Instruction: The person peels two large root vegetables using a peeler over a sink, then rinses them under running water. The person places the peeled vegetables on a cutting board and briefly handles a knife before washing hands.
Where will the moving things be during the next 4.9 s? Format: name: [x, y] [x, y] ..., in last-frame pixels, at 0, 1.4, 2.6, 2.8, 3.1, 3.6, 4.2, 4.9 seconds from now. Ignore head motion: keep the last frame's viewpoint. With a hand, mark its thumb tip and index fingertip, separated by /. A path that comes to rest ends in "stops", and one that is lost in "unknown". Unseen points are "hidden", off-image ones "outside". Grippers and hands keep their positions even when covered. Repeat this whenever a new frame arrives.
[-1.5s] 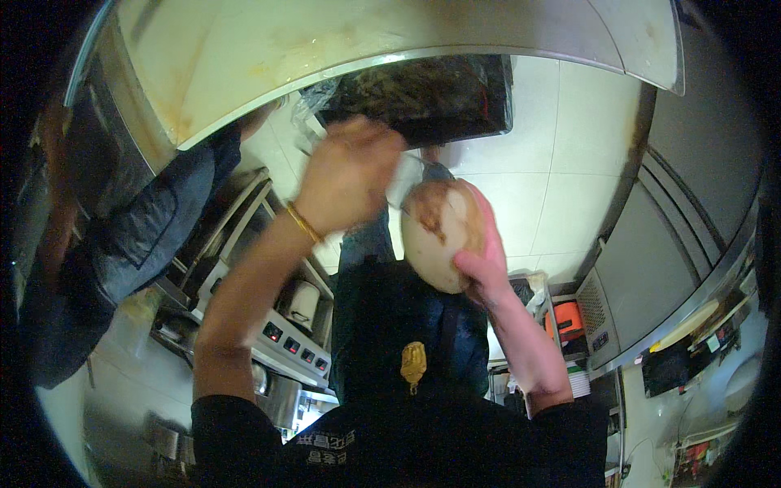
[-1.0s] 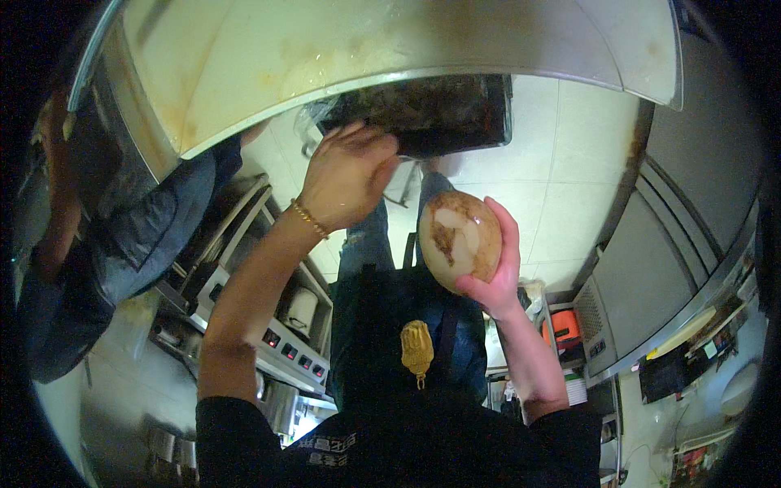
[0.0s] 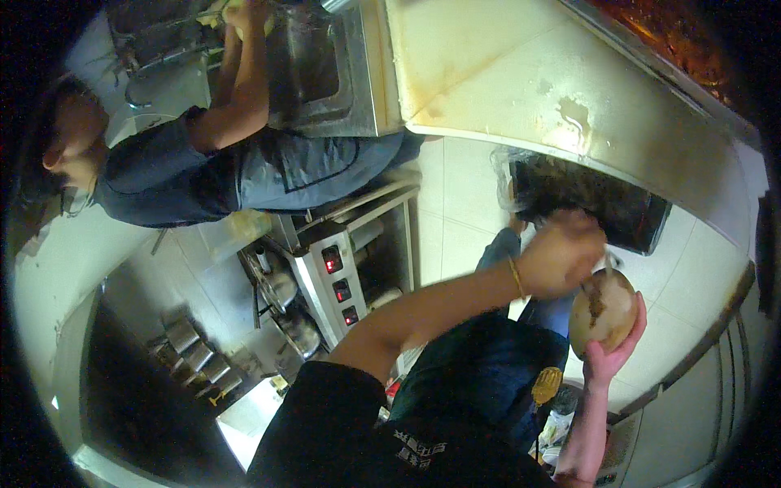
large potato: [604, 314] [572, 323] [585, 282] [580, 295] [585, 303] [583, 292] [585, 287] [572, 296]
metal vegetable peeler: [600, 262] [564, 241] [582, 312] [579, 256] [531, 208] [578, 281] [533, 216] [558, 267]
left hand: [586, 266]/[589, 260] [566, 237]/[570, 229] [576, 311]/[580, 306] [571, 244]/[574, 236] [538, 203]/[534, 202] [571, 283]/[569, 277] [536, 201]/[534, 208] [553, 257]/[554, 252]
right hand: [587, 345]/[637, 298] [584, 344]/[574, 278] [607, 281]/[582, 260] [604, 295]/[572, 268] [615, 310]/[585, 274] [613, 280]/[582, 256] [615, 277]/[580, 250] [601, 284]/[571, 266]

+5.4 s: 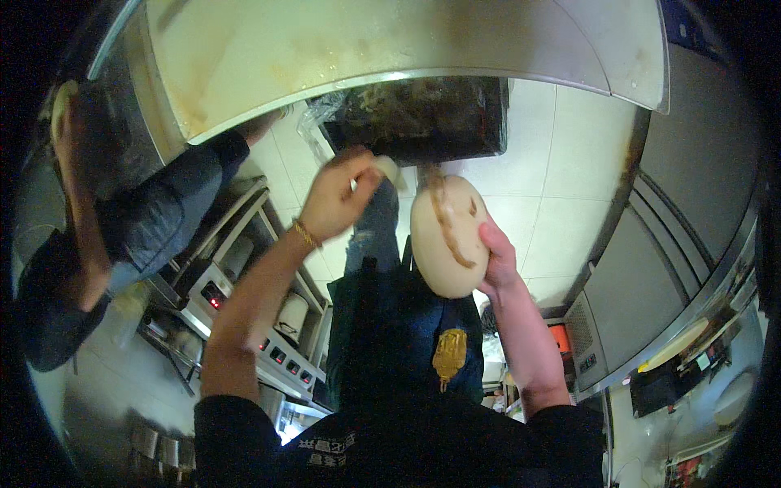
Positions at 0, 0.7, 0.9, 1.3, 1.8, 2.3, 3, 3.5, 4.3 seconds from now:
large potato: [449, 235] [434, 233] [410, 224] [431, 231] [449, 228] [443, 226] [460, 224] [470, 227] [458, 265]
metal vegetable peeler: [379, 172] [387, 184] [375, 176] [415, 194] [405, 171] [419, 211] [403, 182] [409, 188] [370, 175]
left hand: [377, 176]/[375, 179] [375, 168]/[389, 165] [362, 176]/[377, 179] [411, 175]/[405, 179] [397, 167]/[391, 165] [401, 183]/[401, 173] [403, 173]/[394, 167] [398, 175]/[393, 172] [373, 165]/[368, 160]
right hand: [478, 227]/[448, 186] [461, 204]/[426, 187] [440, 200]/[414, 191] [410, 262]/[442, 183] [427, 268]/[461, 184] [432, 263]/[463, 179] [448, 263]/[472, 188] [450, 255]/[478, 190] [456, 322]/[456, 202]

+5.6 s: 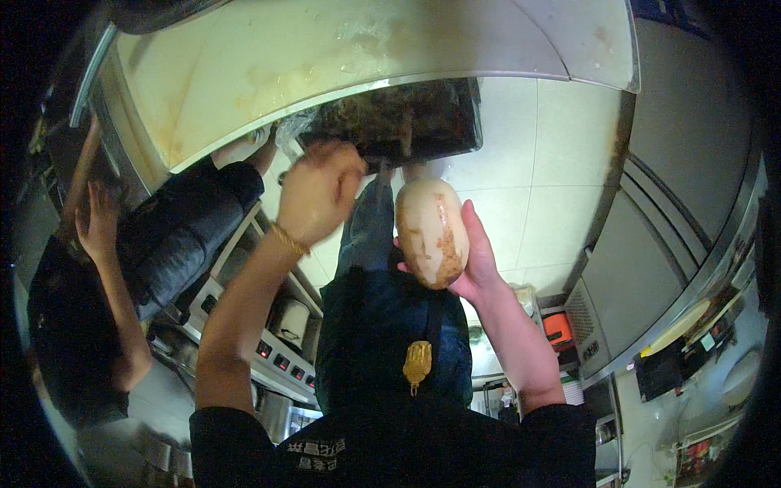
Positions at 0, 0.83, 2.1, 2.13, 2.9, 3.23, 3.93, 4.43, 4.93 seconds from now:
large potato: [432, 233] [426, 229] [426, 253] [423, 250] [451, 233] [461, 191] [448, 254] [433, 257] [426, 247]
metal vegetable peeler: [367, 177] [395, 232] [416, 263] [391, 229] [401, 217] [417, 245] [344, 173] [355, 177] [391, 204]
left hand: [360, 173]/[357, 170] [387, 218]/[382, 210] [421, 255]/[426, 241] [412, 235]/[413, 223] [401, 217]/[395, 207] [420, 250]/[408, 238] [349, 162]/[336, 159] [354, 174]/[353, 168] [363, 182]/[363, 173]
right hand: [465, 200]/[413, 201] [453, 201]/[409, 200] [436, 200]/[404, 198] [434, 201]/[402, 200] [480, 224]/[436, 208] [487, 180]/[453, 177] [471, 224]/[416, 218] [461, 233]/[416, 220] [457, 234]/[421, 208]

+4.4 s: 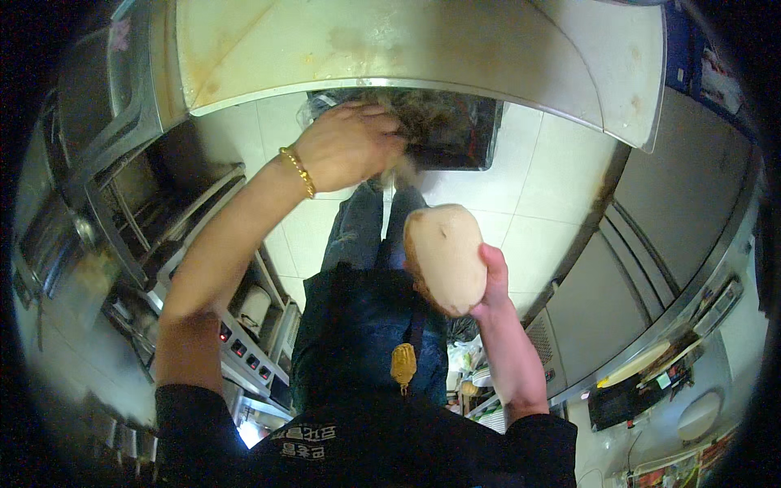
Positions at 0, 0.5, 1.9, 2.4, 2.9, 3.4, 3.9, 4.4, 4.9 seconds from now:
large potato: [445, 259] [443, 248] [438, 243] [470, 237] [442, 225] [442, 251] [427, 239] [420, 234] [420, 240]
metal vegetable peeler: [389, 166] [421, 200] [361, 174] [394, 154] [425, 254] [373, 158] [401, 179] [398, 209] [396, 203]
left hand: [389, 163]/[388, 157] [398, 172]/[400, 164] [360, 178]/[356, 169] [388, 143]/[383, 147] [407, 242]/[408, 236] [363, 156]/[367, 161] [394, 158]/[408, 166] [389, 175]/[395, 172] [388, 187]/[395, 185]
right hand: [481, 240]/[431, 221] [480, 240]/[439, 211] [466, 242]/[430, 208] [500, 250]/[470, 202] [476, 218]/[432, 203] [480, 234]/[427, 217] [460, 212]/[402, 199] [457, 219]/[406, 183] [455, 202]/[424, 180]

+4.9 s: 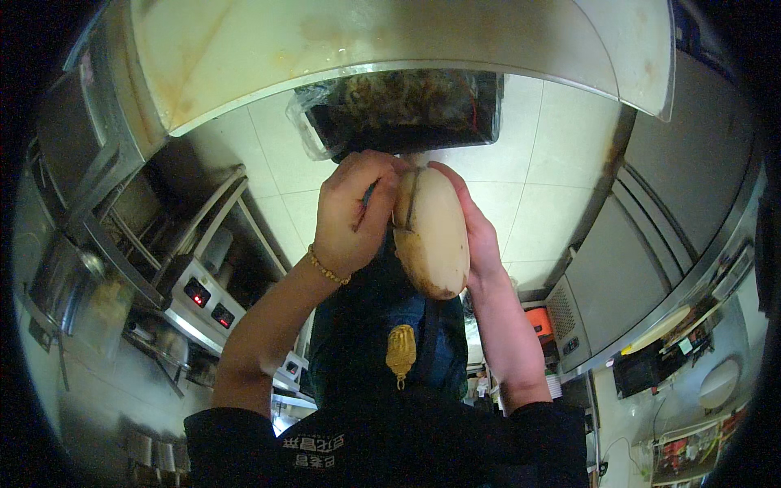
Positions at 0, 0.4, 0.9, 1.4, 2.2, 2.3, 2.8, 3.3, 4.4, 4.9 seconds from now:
large potato: [431, 232] [433, 221] [447, 276] [455, 248] [457, 250] [456, 254] [450, 248] [463, 222] [481, 210] [452, 248]
metal vegetable peeler: [400, 199] [424, 236] [351, 176] [425, 245] [425, 221] [393, 172] [426, 207] [419, 185] [406, 151] [382, 163]
left hand: [390, 182]/[397, 179] [417, 226]/[414, 216] [348, 165]/[348, 161] [412, 229]/[415, 219] [410, 209]/[409, 196] [384, 169]/[381, 157] [414, 199]/[411, 184] [412, 162]/[418, 166] [385, 146]/[380, 146] [388, 172]/[390, 161]
right hand: [464, 189]/[428, 167] [453, 192]/[412, 182] [481, 247]/[412, 211] [485, 208]/[421, 204] [489, 206]/[422, 197] [492, 211]/[417, 202] [484, 201]/[420, 199] [501, 185]/[433, 175] [533, 217]/[460, 165] [508, 223]/[418, 209]

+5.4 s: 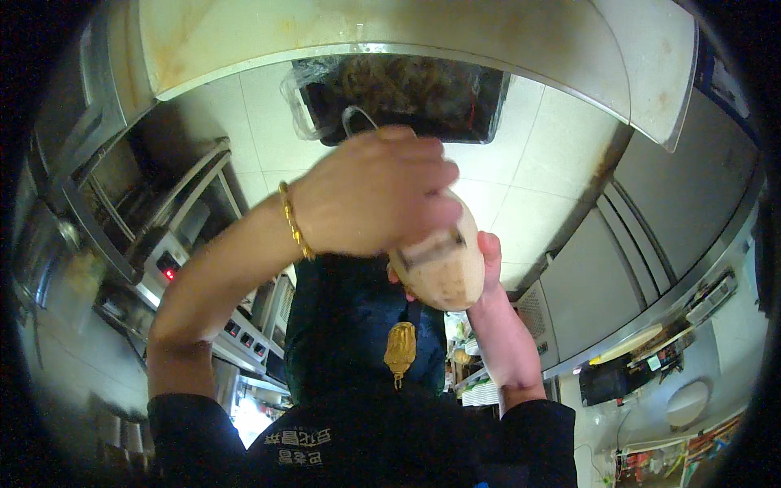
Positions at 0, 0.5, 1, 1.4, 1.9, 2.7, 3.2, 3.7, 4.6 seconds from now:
large potato: [439, 250] [453, 243] [459, 238] [453, 237] [461, 224] [469, 198] [413, 265] [403, 252] [427, 218]
metal vegetable peeler: [421, 234] [428, 216] [436, 220] [420, 205] [431, 187] [398, 204] [398, 239] [380, 229] [340, 147]
left hand: [416, 220]/[417, 208] [419, 190]/[406, 183] [427, 192]/[415, 188] [405, 179]/[402, 171] [424, 163]/[415, 157] [387, 168]/[404, 172] [400, 195]/[402, 211] [374, 216]/[374, 206] [345, 123]/[354, 136]
right hand: [491, 231]/[406, 208] [499, 253]/[438, 184] [497, 263]/[452, 171] [498, 254]/[450, 171] [507, 231]/[452, 171] [496, 248]/[499, 149] [418, 275]/[393, 209] [395, 290]/[396, 201] [416, 251]/[420, 175]

